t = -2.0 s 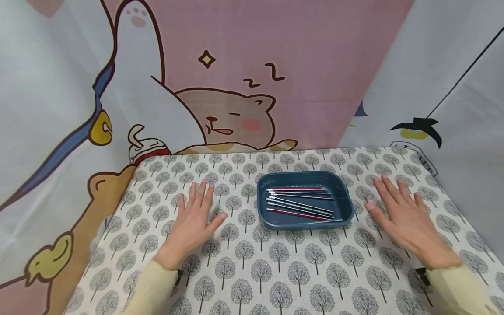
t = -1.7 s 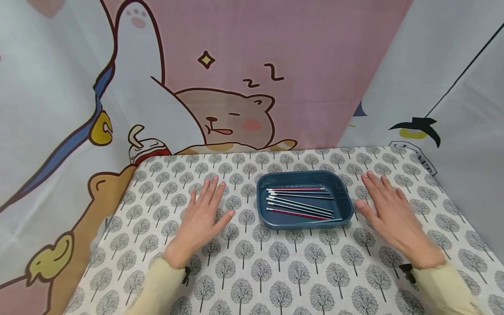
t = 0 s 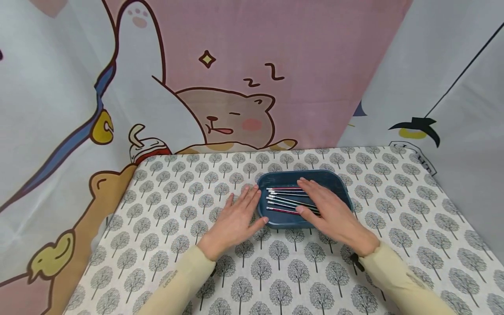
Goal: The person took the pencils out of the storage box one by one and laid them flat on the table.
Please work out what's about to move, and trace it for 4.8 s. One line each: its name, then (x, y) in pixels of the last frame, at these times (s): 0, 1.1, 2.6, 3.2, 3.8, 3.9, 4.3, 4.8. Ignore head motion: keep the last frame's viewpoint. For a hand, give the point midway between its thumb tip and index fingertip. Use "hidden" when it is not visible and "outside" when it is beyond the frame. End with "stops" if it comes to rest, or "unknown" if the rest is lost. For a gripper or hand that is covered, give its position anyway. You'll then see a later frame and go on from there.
red pencil: (295, 214) (295, 214) (295, 211) (297, 213) (298, 212) (298, 211) (302, 209) (309, 202)
right hand: (304, 195) (285, 198) (284, 212) (286, 214) (287, 213) (287, 211) (290, 207) (295, 198)

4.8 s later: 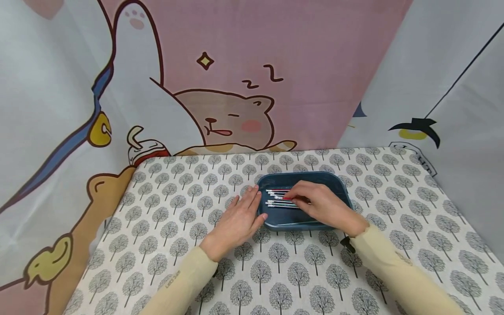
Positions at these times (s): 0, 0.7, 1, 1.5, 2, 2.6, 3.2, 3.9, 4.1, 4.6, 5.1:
red pencil: (309, 204) (332, 192) (353, 191) (382, 192) (397, 195) (392, 202) (386, 207) stops
right hand: (294, 200) (320, 190) (341, 189) (369, 194) (383, 193) (379, 201) (372, 209) (370, 213) (370, 213) (376, 201) (347, 195)

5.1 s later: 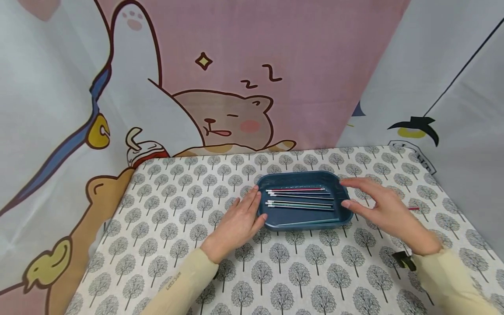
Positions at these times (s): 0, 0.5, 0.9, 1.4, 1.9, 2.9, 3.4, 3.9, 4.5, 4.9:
green pencil: (300, 208) (300, 208) (300, 208) (300, 208) (299, 209) (304, 219) (305, 216) (308, 210) (317, 200) (335, 198)
right hand: (347, 194) (309, 201) (295, 204) (291, 212) (290, 219) (295, 221) (295, 217) (298, 210) (308, 200) (320, 197)

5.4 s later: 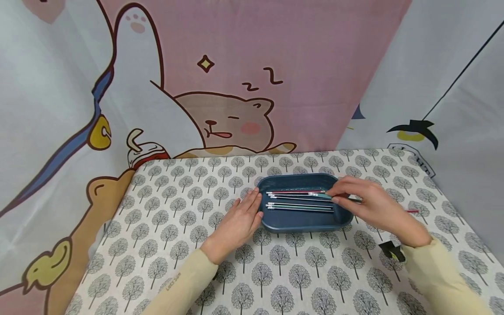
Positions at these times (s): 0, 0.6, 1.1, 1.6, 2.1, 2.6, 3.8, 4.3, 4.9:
green pencil: (351, 200) (373, 203) (394, 207) (399, 213) (393, 216) (389, 219) (387, 222) stops
right hand: (338, 200) (367, 204) (383, 207) (390, 213) (386, 217) (380, 221) (375, 223) (376, 222) (382, 210)

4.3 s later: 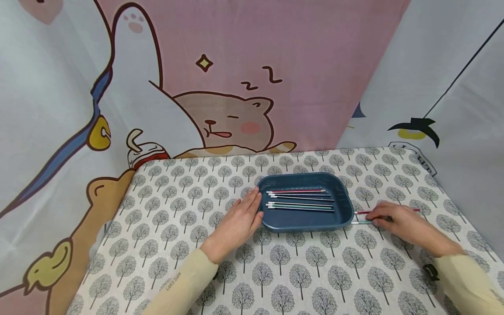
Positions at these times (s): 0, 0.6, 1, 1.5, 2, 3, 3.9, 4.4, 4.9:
right hand: (377, 221) (383, 209) (371, 205) (347, 201) (321, 197) (291, 197) (289, 204) (290, 209) (290, 211)

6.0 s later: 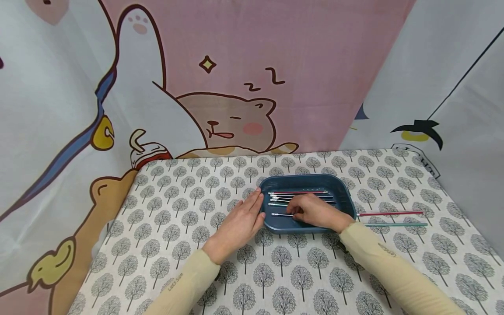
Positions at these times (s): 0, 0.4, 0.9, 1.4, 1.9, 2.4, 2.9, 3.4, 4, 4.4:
dark blue pencil: (304, 216) (305, 214) (307, 208) (314, 205) (324, 202) (340, 202) (359, 206) (380, 210) (400, 218) (404, 224)
right hand: (295, 216) (295, 213) (297, 207) (304, 202) (316, 199) (333, 196) (355, 200) (376, 206) (394, 215) (396, 222)

